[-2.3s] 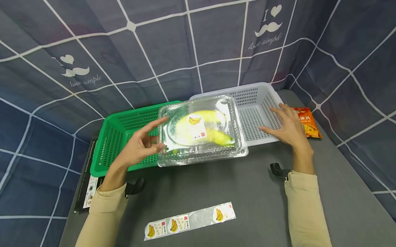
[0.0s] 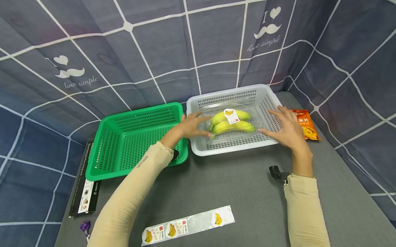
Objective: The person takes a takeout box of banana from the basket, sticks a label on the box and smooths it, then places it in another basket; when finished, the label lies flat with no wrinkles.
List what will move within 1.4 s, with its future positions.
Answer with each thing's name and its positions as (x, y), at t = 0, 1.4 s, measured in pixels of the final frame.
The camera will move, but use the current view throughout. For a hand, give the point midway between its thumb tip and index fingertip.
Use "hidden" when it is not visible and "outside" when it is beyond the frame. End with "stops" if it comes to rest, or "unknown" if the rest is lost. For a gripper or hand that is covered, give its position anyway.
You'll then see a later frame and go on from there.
left hand: (211, 126) (178, 156)

